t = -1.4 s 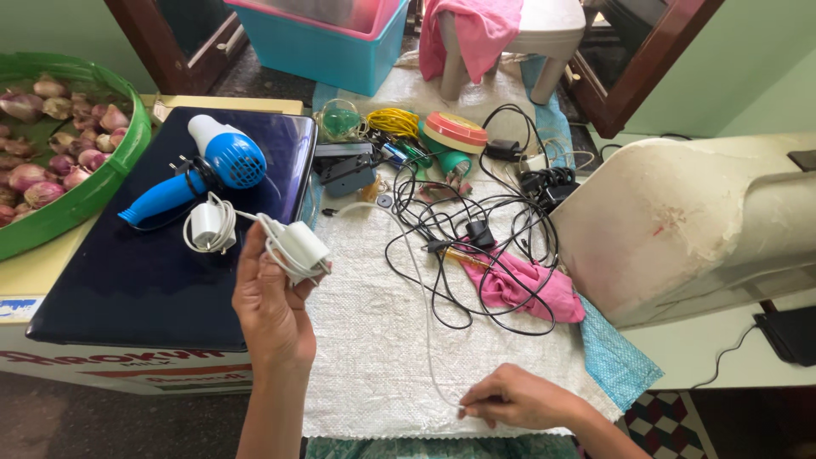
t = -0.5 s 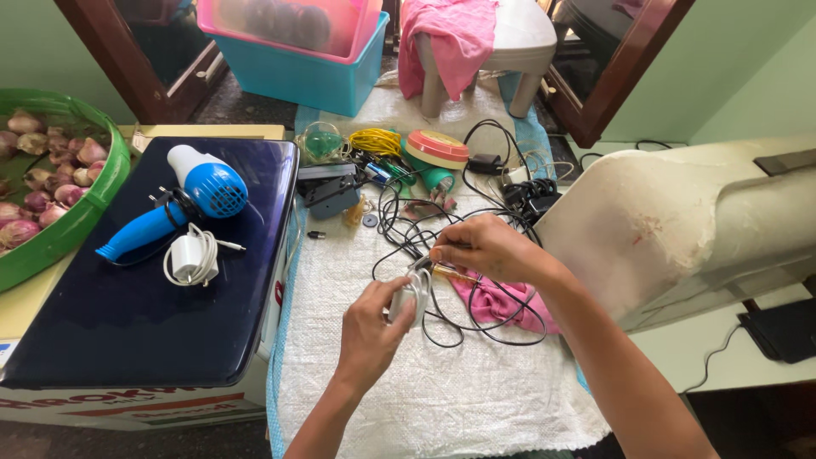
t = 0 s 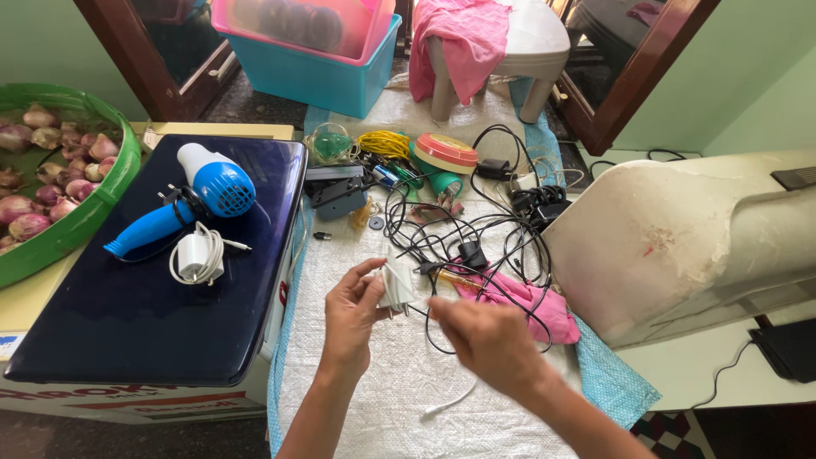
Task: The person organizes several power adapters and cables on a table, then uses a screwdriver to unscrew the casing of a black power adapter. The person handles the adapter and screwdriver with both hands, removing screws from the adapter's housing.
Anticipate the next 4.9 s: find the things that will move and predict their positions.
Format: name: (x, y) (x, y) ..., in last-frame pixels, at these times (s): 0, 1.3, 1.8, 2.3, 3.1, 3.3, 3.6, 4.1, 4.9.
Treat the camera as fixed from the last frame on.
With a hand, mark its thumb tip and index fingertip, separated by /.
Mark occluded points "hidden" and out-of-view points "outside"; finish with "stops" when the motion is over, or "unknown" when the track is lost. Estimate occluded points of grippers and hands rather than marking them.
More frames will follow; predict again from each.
white charger with cable: (396, 284) (408, 295) (405, 297) (405, 304) (418, 334) (413, 328) (419, 333) (424, 336) (418, 330)
left hand: (383, 279)/(386, 262) (385, 290)/(387, 269) (381, 297)/(378, 265) (381, 303)/(376, 270) (425, 333)/(414, 296) (411, 322)/(406, 295) (402, 326)/(409, 306) (406, 325)/(411, 300) (423, 331)/(418, 316)
right hand: (435, 320)/(431, 307) (432, 352)/(420, 333) (428, 378)/(418, 375) (445, 372)/(432, 361) (475, 327)/(466, 313) (453, 353)/(444, 335) (454, 346)/(449, 336) (451, 352)/(451, 346) (444, 343)/(437, 339)

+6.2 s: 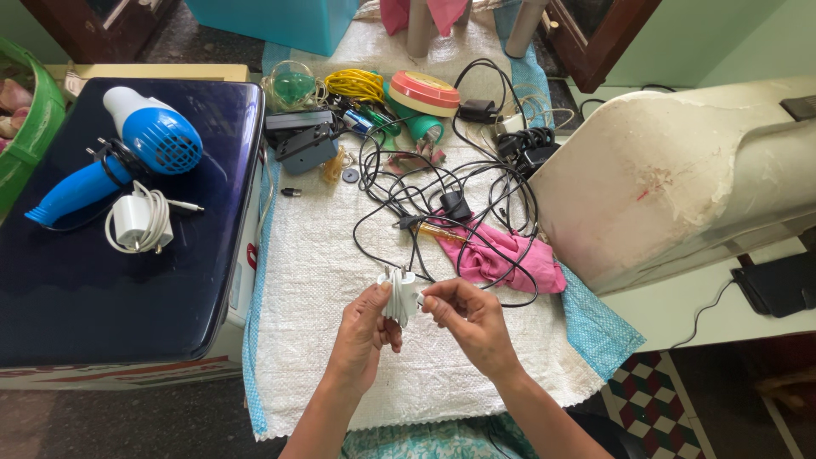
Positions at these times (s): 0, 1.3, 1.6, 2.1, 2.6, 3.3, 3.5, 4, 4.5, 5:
white charger with cable: (400, 296) (405, 230) (411, 199) (410, 199) (408, 200) (405, 203) (405, 204) (398, 200) stops
left hand: (386, 288)/(403, 297) (393, 220)/(405, 226) (401, 187)/(411, 197) (396, 191)/(408, 199) (391, 191)/(408, 200) (390, 191)/(404, 201) (404, 199)/(402, 198) (411, 213)/(396, 190) (411, 206)/(403, 190) (402, 201)/(401, 196)
right hand: (426, 305)/(420, 298) (420, 231)/(414, 219) (423, 197)/(417, 189) (407, 209)/(412, 188) (411, 204)/(415, 191) (415, 202)/(420, 178) (419, 201)/(421, 174) (411, 210)/(413, 188) (410, 218)/(408, 187) (406, 215)/(414, 193)

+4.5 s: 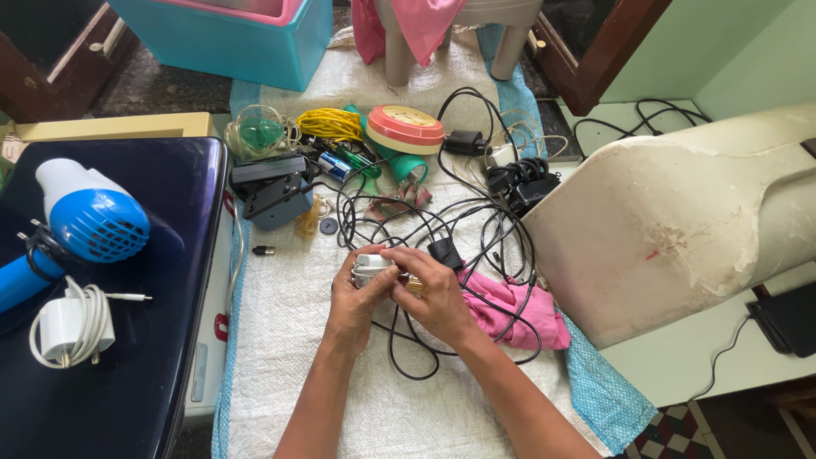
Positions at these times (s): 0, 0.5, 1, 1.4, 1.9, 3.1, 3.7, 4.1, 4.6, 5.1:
white charger with cable: (372, 269) (373, 269) (366, 270) (364, 269) (347, 265) outside (28, 376) stops
left hand: (392, 272)/(384, 248) (382, 265)/(382, 255) (372, 262)/(375, 254) (367, 261)/(372, 253) (325, 252)/(347, 242) (57, 386)/outside (82, 377)/outside (95, 405)/outside (410, 279)/(394, 242) (304, 252)/(296, 239)
right hand: (391, 285)/(387, 251) (386, 284)/(395, 256) (378, 285)/(389, 261) (378, 290)/(389, 262) (421, 252)/(429, 225) (396, 281)/(392, 269) (420, 273)/(417, 260) (405, 285)/(406, 268) (421, 268)/(420, 251) (453, 244)/(457, 230)

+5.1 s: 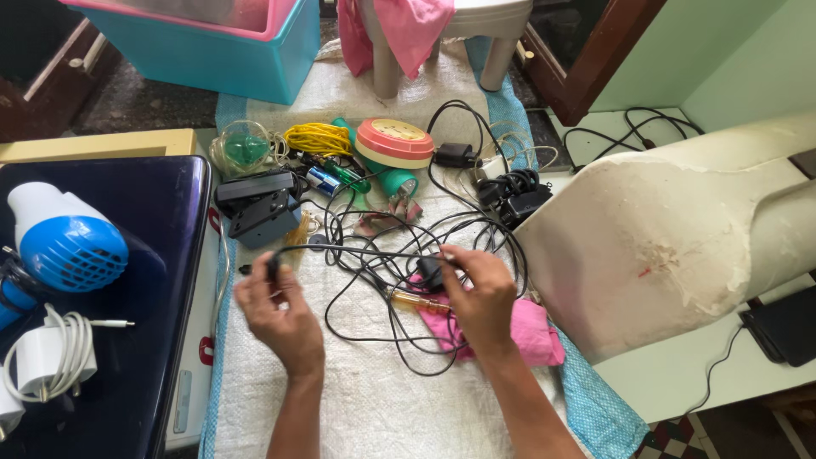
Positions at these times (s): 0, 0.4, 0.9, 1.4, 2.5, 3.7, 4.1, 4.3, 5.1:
large black power adapter with cord: (527, 201) (527, 201) (507, 247) (508, 251) (427, 216) (685, 55) (426, 215) (364, 266) (341, 274)
pink cloth: (516, 331) (516, 331) (516, 331) (516, 331) (516, 331) (516, 331) (516, 331) (516, 331) (478, 316)
left hand: (289, 270)/(280, 257) (253, 275)/(246, 262) (308, 274)/(306, 262) (313, 270)/(324, 267) (368, 282)/(389, 266) (331, 281)/(327, 264) (287, 268)/(299, 255) (324, 271)/(348, 253) (281, 265)/(344, 251)
right hand: (443, 261)/(447, 246) (501, 243)/(510, 231) (553, 314)/(565, 272) (512, 289)/(519, 270) (435, 274)/(434, 237) (679, 106)/(644, 93) (424, 241)/(440, 208) (350, 319)/(371, 267) (505, 281)/(509, 267)

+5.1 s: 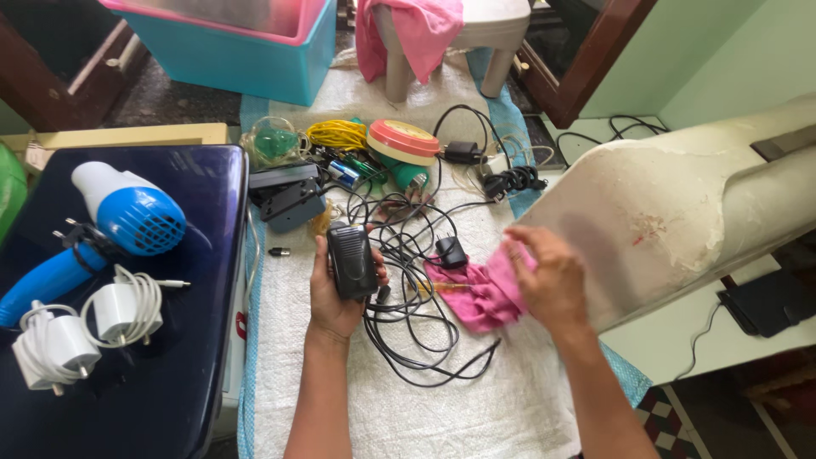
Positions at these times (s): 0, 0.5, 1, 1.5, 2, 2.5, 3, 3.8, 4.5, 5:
large black power adapter with cord: (352, 261) (354, 258) (370, 276) (359, 261) (403, 253) (638, 71) (493, 218) (478, 236) (476, 234) (383, 305)
pink cloth: (488, 287) (491, 248) (354, 219) (510, 263) (501, 308) stops
left hand: (316, 236)/(370, 226) (322, 234)/(362, 221) (347, 246)/(371, 239) (340, 235)/(373, 221) (370, 242)/(378, 217) (373, 409)/(379, 403) (308, 329)/(303, 314) (382, 258)/(380, 252) (316, 344)/(317, 324) (297, 314)/(308, 304)
right hand: (513, 252)/(516, 241) (506, 248)/(503, 228) (360, 227)/(366, 219) (517, 259)/(515, 247) (395, 270)/(423, 207) (658, 64)/(684, 39) (492, 224)/(512, 198) (472, 245)/(488, 214) (464, 239)/(484, 208) (374, 326)/(379, 284)

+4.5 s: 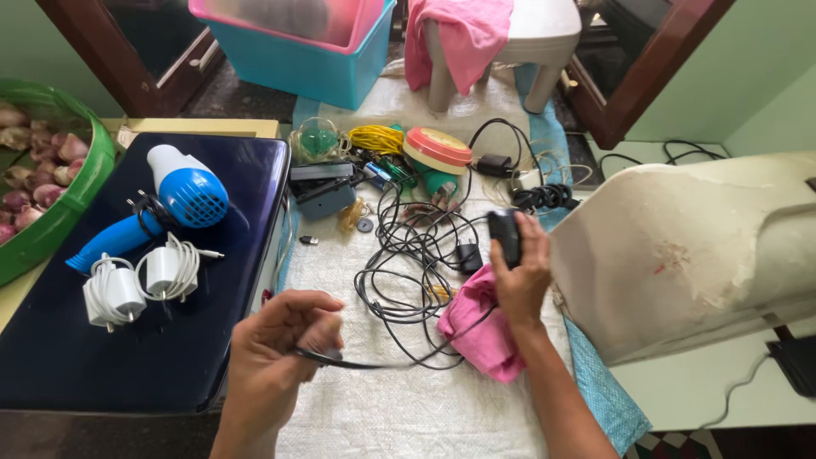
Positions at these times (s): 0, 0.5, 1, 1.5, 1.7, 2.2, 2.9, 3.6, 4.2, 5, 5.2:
large black power adapter with cord: (505, 238) (404, 298) (421, 272) (421, 274) (421, 274) (421, 274) (421, 274) (410, 285) (402, 267) (413, 285) (398, 287)
left hand: (325, 316)/(330, 299) (315, 289)/(327, 282) (334, 291)/(334, 285) (337, 307)/(355, 281) (353, 303)/(360, 287) (376, 329)/(383, 308) (378, 311)/(387, 317) (336, 287)/(325, 271) (412, 285)/(404, 254) (415, 288)/(410, 275) (391, 269)/(397, 275)
right hand: (490, 242)/(514, 213) (391, 316)/(401, 276) (402, 302)/(409, 278) (378, 325)/(381, 295) (394, 308)/(385, 290) (391, 318)/(396, 303) (407, 298)/(402, 292) (404, 309)/(421, 270) (404, 303)/(428, 260) (404, 301)/(432, 258) (396, 306)/(421, 256)

